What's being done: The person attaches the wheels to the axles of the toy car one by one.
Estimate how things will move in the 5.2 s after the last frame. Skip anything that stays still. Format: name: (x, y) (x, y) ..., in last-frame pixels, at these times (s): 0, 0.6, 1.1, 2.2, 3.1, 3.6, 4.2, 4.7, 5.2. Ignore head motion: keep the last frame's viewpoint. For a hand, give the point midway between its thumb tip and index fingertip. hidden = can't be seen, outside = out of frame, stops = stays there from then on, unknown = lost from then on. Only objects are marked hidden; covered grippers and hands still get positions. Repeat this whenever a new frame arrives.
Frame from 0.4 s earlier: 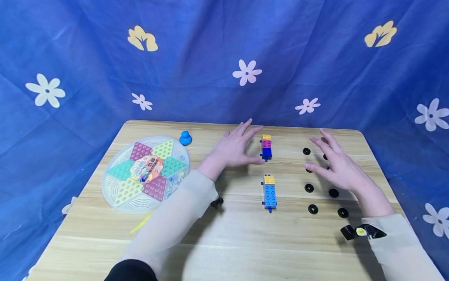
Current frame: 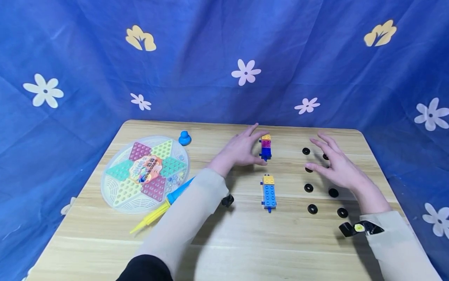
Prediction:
toy block car with yellow, pink and dark blue bricks: (266, 147) (266, 147) (266, 147) (269, 141) (268, 149) (261, 154) (253, 153) (252, 155) (253, 157)
black toy wheel: (309, 169) (309, 169) (309, 169) (311, 159) (299, 156) (291, 157) (280, 163) (270, 167) (267, 168)
left hand: (256, 147) (259, 149) (260, 148) (262, 145) (260, 151) (254, 158) (247, 158) (244, 161) (245, 164)
right hand: (298, 152) (296, 161) (294, 166) (297, 159) (285, 159) (278, 160) (269, 165) (260, 170) (258, 171)

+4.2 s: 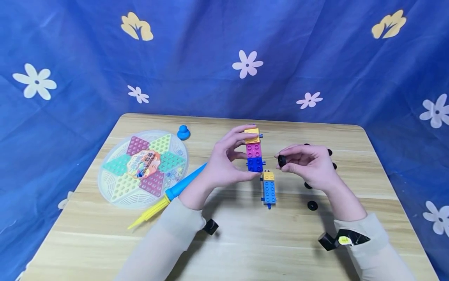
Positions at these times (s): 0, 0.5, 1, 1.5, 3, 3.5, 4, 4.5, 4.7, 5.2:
toy block car with yellow, pink and dark blue bricks: (254, 150) (253, 152) (254, 154) (256, 156) (257, 159) (260, 159) (260, 159) (264, 154) stops
black toy wheel: (281, 161) (271, 165) (268, 166) (270, 168) (267, 171) (269, 174) (268, 175) (268, 173) (266, 173) (261, 174)
left hand: (247, 155) (244, 159) (245, 161) (248, 163) (249, 166) (250, 169) (250, 169) (249, 157) (249, 144) (252, 144)
right hand: (270, 162) (261, 167) (258, 169) (258, 171) (257, 173) (257, 165) (252, 165) stops

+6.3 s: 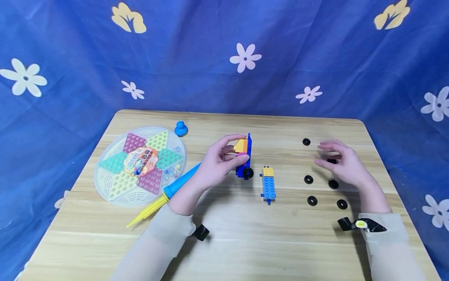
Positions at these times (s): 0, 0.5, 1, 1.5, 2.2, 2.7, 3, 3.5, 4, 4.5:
toy block car with yellow, pink and dark blue bricks: (243, 156) (244, 156) (246, 156) (248, 156) (252, 157) (255, 157) stops
black toy wheel: (248, 173) (249, 174) (251, 173) (254, 172) (257, 174) (259, 174) stops
black toy wheel: (332, 162) (332, 161) (331, 155) (325, 148) (302, 149) (283, 149) (274, 150) (266, 150) stops
left hand: (235, 147) (235, 148) (237, 147) (239, 146) (243, 148) (246, 148) (246, 147) (248, 149) (249, 149) (252, 151)
right hand: (306, 154) (316, 160) (317, 153) (309, 147) (285, 148) (268, 148) (258, 150) (250, 150) (250, 151) (252, 154)

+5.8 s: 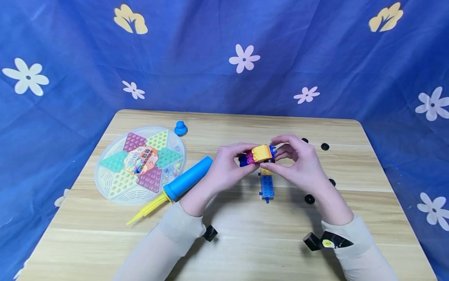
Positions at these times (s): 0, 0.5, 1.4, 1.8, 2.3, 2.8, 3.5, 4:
toy block car with yellow, pink and dark blue bricks: (257, 155) (257, 159) (263, 146) (258, 147) (248, 147) (241, 146) (240, 150) (242, 151)
black toy wheel: (271, 160) hidden hidden hidden hidden hidden (247, 158) (249, 159)
left hand: (249, 157) (247, 158) (239, 138) (242, 136) (235, 135) (230, 135) (230, 140) (231, 140)
right hand: (256, 156) (251, 162) (260, 154) (254, 160) (256, 162) (281, 144) (291, 139) (291, 138)

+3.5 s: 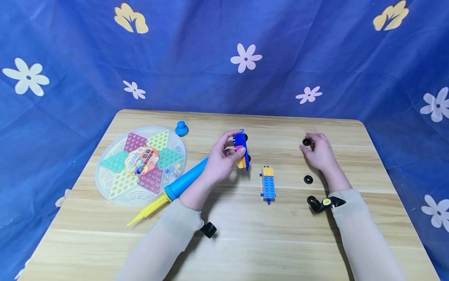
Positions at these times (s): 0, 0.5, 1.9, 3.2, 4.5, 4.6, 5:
toy block car with yellow, pink and dark blue bricks: (242, 151) (243, 151) (250, 156) (253, 153) stops
black toy wheel: (246, 137) (247, 138) (256, 142) (260, 141) stops
black toy wheel: (249, 158) (251, 160) (258, 166) hidden hidden hidden hidden
black toy wheel: (307, 142) (307, 140) (282, 156) (264, 170) (265, 171) (263, 170) (267, 168)
left hand: (231, 140) (232, 140) (242, 145) (245, 144) stops
right hand: (293, 139) (293, 138) (265, 156) (246, 173) (247, 174) (247, 173) (250, 171)

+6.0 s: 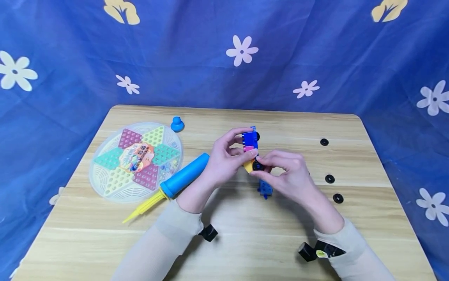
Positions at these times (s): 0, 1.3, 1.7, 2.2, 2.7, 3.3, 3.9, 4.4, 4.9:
toy block car with yellow, pink and dark blue bricks: (251, 150) (237, 154) (238, 155) (243, 156) (248, 157) (255, 160) (255, 163) (255, 161) (251, 156)
black toy wheel: (257, 136) (242, 140) (244, 142) (249, 142) (255, 143) hidden hidden hidden hidden
black toy wheel: (257, 165) (243, 167) (245, 170) (249, 171) (253, 172) (260, 177) (260, 180) (259, 178) (247, 177)
black toy wheel: (324, 142) (324, 142) (325, 143) (314, 139) (296, 142) (269, 158) (262, 158) (259, 158) (261, 164)
left hand: (243, 141) (228, 144) (230, 145) (235, 146) (240, 148) (247, 152) (249, 156) (248, 153) (241, 156)
right hand: (243, 170) (311, 138) (311, 140) (298, 136) (278, 141) (250, 152) (245, 155) (247, 155) (252, 157)

